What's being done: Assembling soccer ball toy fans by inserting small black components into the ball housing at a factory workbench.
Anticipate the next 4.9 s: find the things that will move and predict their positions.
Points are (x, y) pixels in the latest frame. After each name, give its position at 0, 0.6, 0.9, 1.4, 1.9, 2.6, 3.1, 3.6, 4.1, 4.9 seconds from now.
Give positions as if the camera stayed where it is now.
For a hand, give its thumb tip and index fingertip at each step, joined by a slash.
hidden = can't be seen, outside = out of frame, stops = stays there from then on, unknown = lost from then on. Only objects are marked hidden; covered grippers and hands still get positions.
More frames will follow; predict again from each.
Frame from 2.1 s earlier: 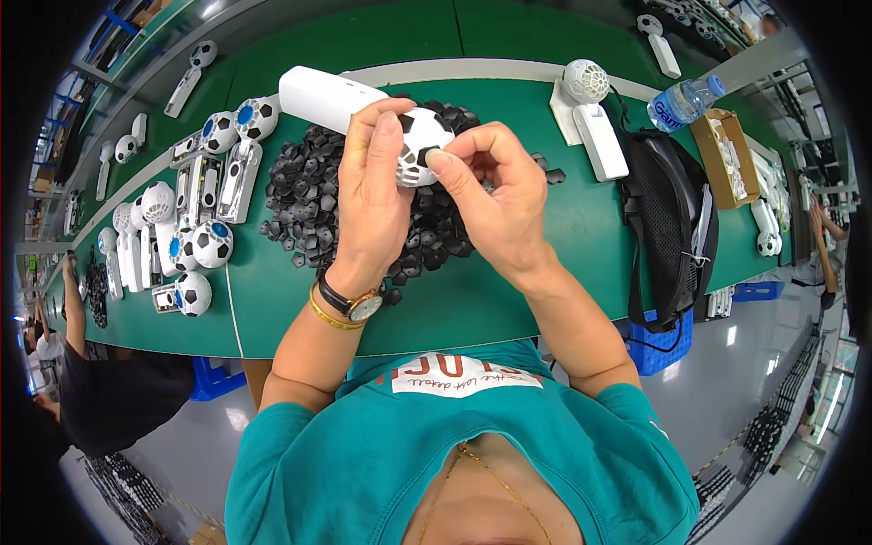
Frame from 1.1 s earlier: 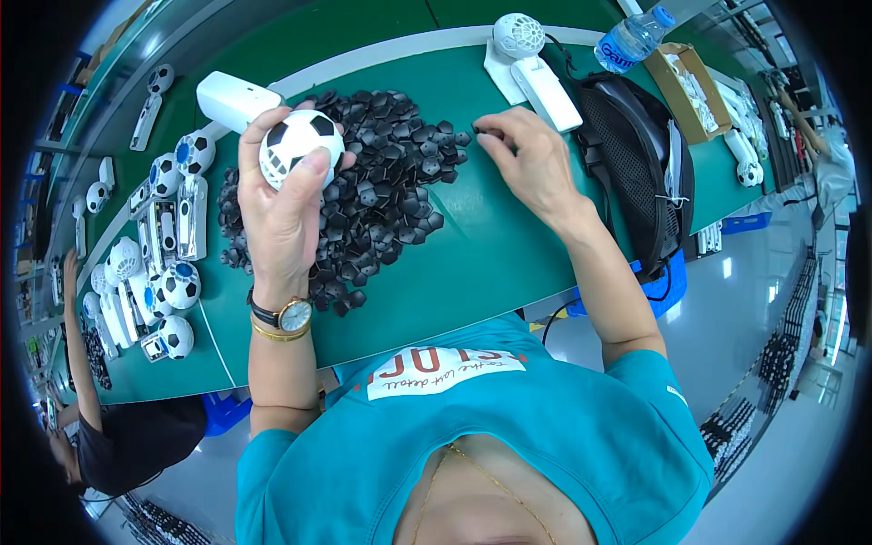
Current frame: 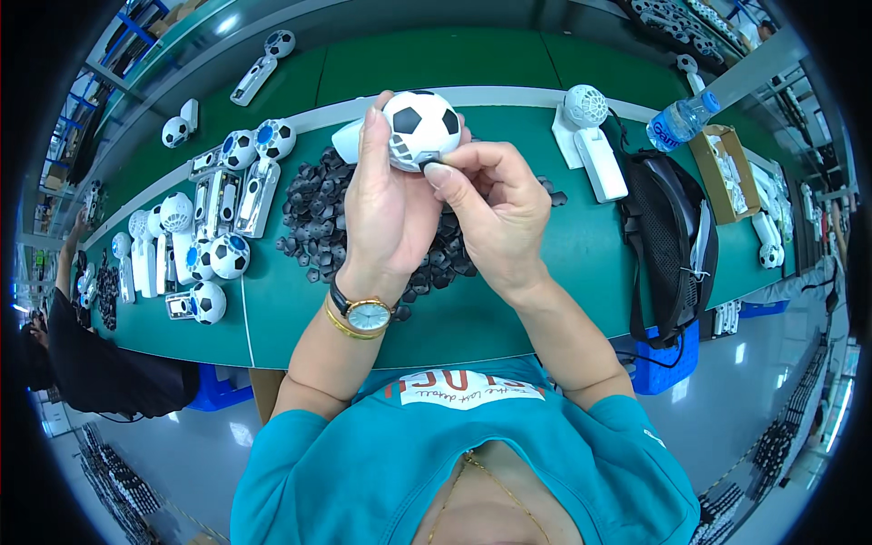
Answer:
white soccer ball fan: (406, 132) (405, 133) (398, 149) (411, 179) (386, 198) (406, 203) (426, 198) (433, 198) (478, 91) (601, 46)
folded white soccer ball fan: (180, 125) (180, 125) (180, 125) (180, 125) (180, 125) (180, 125) (180, 125) (180, 125) (180, 125) (312, 46)
small black pentagon piece: hidden hidden hidden hidden (555, 196) (531, 176) (445, 153) (439, 161) hidden hidden
left hand: (362, 114)/(408, 93) (356, 118)/(405, 95) (353, 124)/(408, 95) (408, 199)/(415, 106) (424, 208)/(400, 135) (441, 189)/(397, 119) (456, 173)/(397, 113) (454, 178)/(402, 107) (496, 53)/(459, 21) (347, 74)/(341, 57)
right hand: (430, 177)/(439, 164) (425, 158)/(456, 130) (414, 188)/(415, 104) (468, 196)/(463, 127) (550, 199)/(554, 193) (529, 178)/(535, 168) (445, 159)/(451, 149) (440, 152)/(436, 104) (482, 46)/(492, 28) (470, 32)/(473, 16)

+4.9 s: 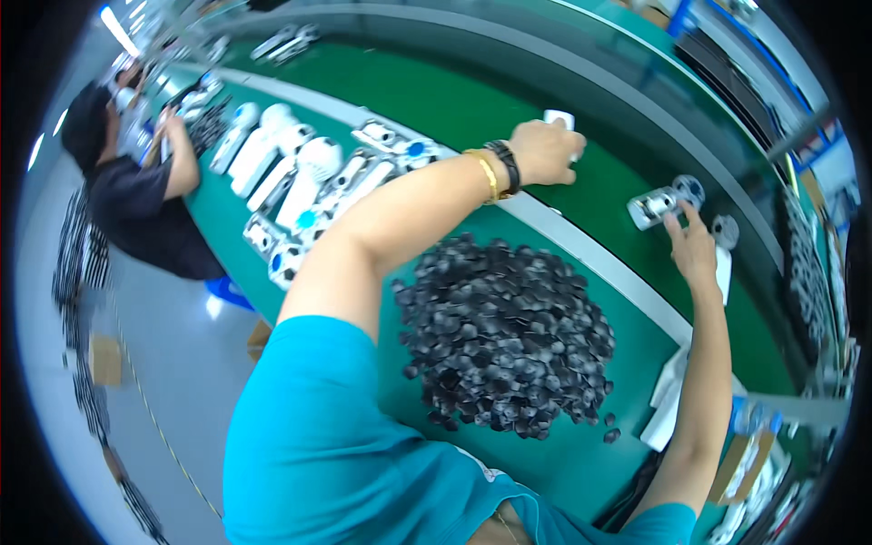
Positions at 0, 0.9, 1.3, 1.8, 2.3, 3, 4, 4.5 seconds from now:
white soccer ball fan: (665, 202) (692, 216) (668, 225) outside (610, 455) (574, 348) (580, 355) (514, 401)
folded white soccer ball fan: (560, 132) (393, 121) (337, 126) stops
small black pentagon piece: hidden hidden hidden hidden hidden hidden (611, 409) (596, 398)
left hand: (561, 173)/(566, 151) (374, 120)/(352, 115) (445, 146)/(441, 102) (565, 345)/(608, 244) (568, 369)/(584, 339) (527, 280)/(553, 286) (533, 300)/(559, 286) (552, 326)/(576, 306)
right hand: (673, 217)/(685, 201) (660, 221)/(670, 223) (679, 252)/(673, 244) (629, 392)/(628, 370) (682, 356)/(669, 340) (616, 383)/(623, 371) (613, 418)/(620, 409) (599, 421)/(608, 418)

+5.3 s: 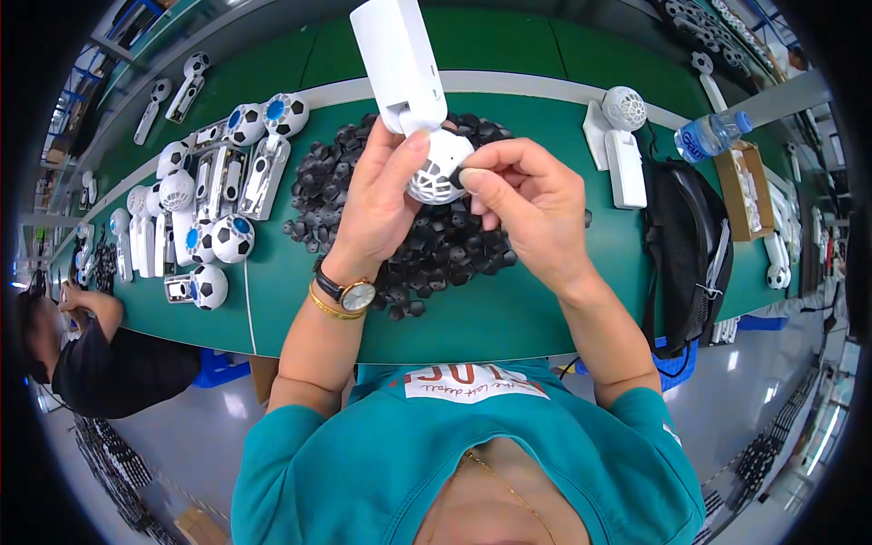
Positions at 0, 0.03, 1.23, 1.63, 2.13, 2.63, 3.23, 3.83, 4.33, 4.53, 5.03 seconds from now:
white soccer ball fan: (418, 112) (423, 114) (412, 118) (405, 118) (398, 123) (393, 128) (418, 130) (407, 131) (415, 126) (428, 123) (435, 122)
small black pentagon piece: hidden hidden hidden hidden (472, 164) (442, 174) hidden hidden hidden hidden hidden
small black pentagon piece: hidden hidden hidden hidden hidden hidden hidden hidden (533, 158) (472, 161) (464, 154)
left hand: (422, 131)/(433, 101) (423, 134)/(433, 103) (427, 150)/(427, 108) (388, 126)/(416, 114) (379, 122)/(411, 113) (376, 126)/(410, 113) (400, 130)/(427, 109) (395, 117)/(419, 107) (380, 99)/(425, 95) (380, 94)/(442, 91) (379, 98)/(455, 88)
right hand: (471, 178)/(468, 167) (471, 179)/(469, 168) (528, 162)/(532, 154) (548, 167)/(550, 160) (481, 170)/(483, 163) (442, 180)/(461, 177) (509, 185)/(515, 168) (560, 177)/(562, 175) (540, 158)/(543, 158) (480, 163)/(486, 156) (464, 155)/(484, 156)

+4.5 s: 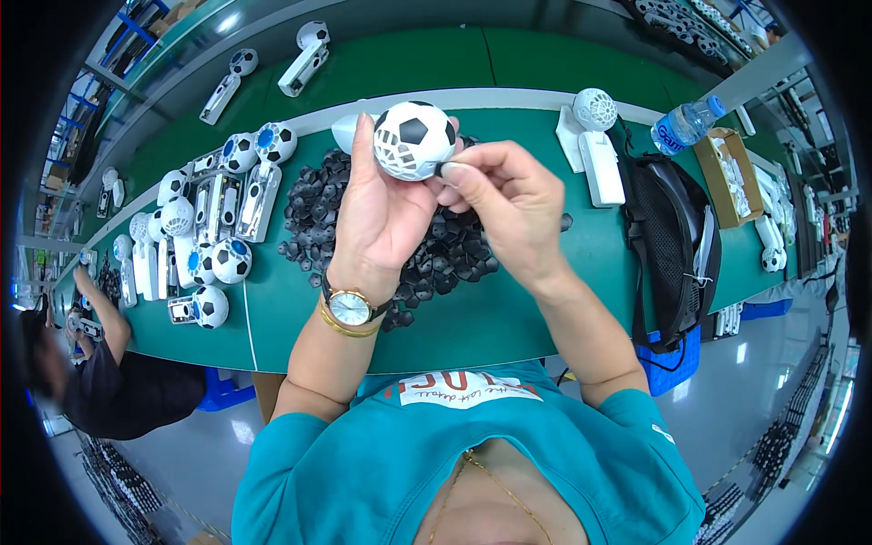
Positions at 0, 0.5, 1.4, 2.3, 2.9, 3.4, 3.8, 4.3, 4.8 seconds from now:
white soccer ball fan: (402, 139) (407, 137) (461, 172) (407, 202) (425, 194) (425, 192) (435, 113) (442, 36) (512, 39)
white soccer ball fan: (228, 86) (228, 86) (228, 86) (228, 86) (228, 86) (228, 86) (228, 86) (393, 16) (365, 10)
white soccer ball fan: (304, 57) (304, 57) (304, 57) (304, 57) (304, 57) (304, 57) (304, 57) (304, 57) (507, 20)
small black pentagon piece: hidden (547, 206) (547, 206) (540, 201) (440, 174) (441, 173) hidden hidden hidden
left hand: (356, 115)/(412, 108) (355, 119)/(423, 105) (386, 261)/(409, 229) (438, 202)/(404, 138) (460, 192)/(406, 119) (452, 192)/(395, 116) (461, 97)/(422, 44) (405, 31)/outside (399, 23)/(387, 19)
right hand: (448, 170)/(454, 163) (433, 164)/(453, 164) (452, 228)/(463, 125) (540, 203)/(553, 199) (449, 179)/(455, 168) (442, 169)/(438, 114) (445, 94)/(460, 54) (439, 51)/(452, 43) (528, 47)/(551, 21)

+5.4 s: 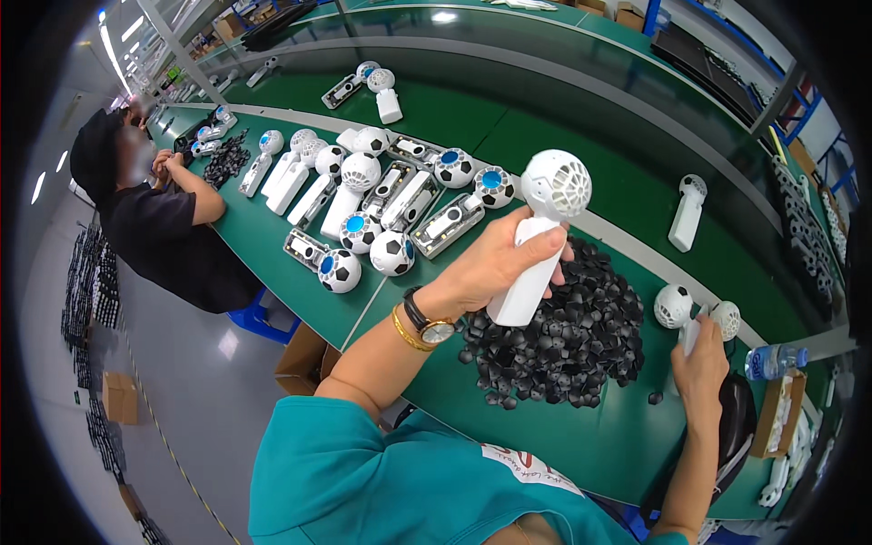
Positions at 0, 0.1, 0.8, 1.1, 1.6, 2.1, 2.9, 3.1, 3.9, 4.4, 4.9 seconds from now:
white soccer ball fan: (540, 234) (543, 250) (610, 314) (629, 308) (588, 313) (584, 294) (605, 302) (606, 302) (616, 309) (614, 309) (598, 314)
white soccer ball fan: (680, 324) (683, 335) (688, 351) stops
small black pentagon piece: (655, 398) (655, 398) (655, 398) (655, 398) (655, 398) (650, 396) (609, 363) (607, 356) (596, 352) hidden hidden
left hand: (563, 231)/(564, 228) (565, 248)/(567, 240) (566, 330)/(580, 283) (574, 299)/(611, 251) (582, 305)/(579, 262) (583, 302)/(590, 254) (604, 311)/(599, 273) (604, 313)/(600, 272) (608, 318)/(607, 272) (607, 325)/(602, 273) (592, 352)/(586, 290)
right hand: (690, 346)/(705, 313) (687, 355)/(703, 326) (596, 339)/(629, 259) (609, 322)/(644, 280) (589, 360)/(622, 329) (648, 402)/(657, 394) (604, 370)/(615, 357) (608, 363)/(617, 352) (601, 348)/(605, 339) (590, 350)/(609, 341) (584, 363)/(598, 352)

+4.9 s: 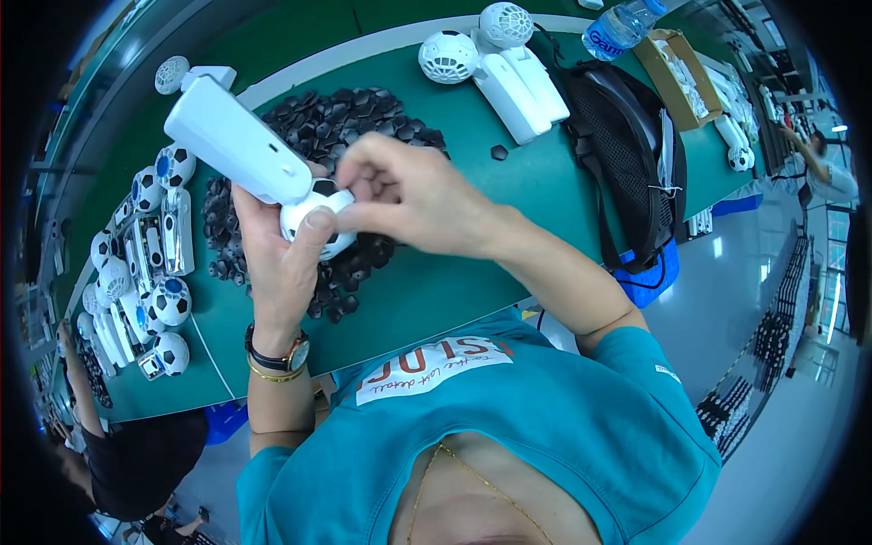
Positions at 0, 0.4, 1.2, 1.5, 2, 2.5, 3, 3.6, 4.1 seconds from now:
white soccer ball fan: (272, 170) (251, 176) (252, 167) (246, 162) (241, 171) (240, 176) (240, 171) (238, 163) (249, 147)
small black pentagon piece: (499, 153) (501, 147) (305, 233) (287, 233) hidden hidden hidden hidden hidden
left hand: (318, 204)/(274, 153) (267, 188)/(254, 152) (253, 163)/(257, 139) (255, 157)/(256, 135) (240, 176)/(244, 148) (233, 186)/(249, 151) (230, 177)/(248, 145) (219, 163)/(253, 139) (225, 142)/(263, 121)
right hand: (346, 212)/(352, 185) (497, 154)/(511, 142) (340, 213)/(340, 198) (323, 218)/(325, 204) (309, 217)/(291, 160) (417, 142)/(413, 121) (433, 134)/(432, 125) (441, 126)/(441, 119) (387, 136)/(385, 130)

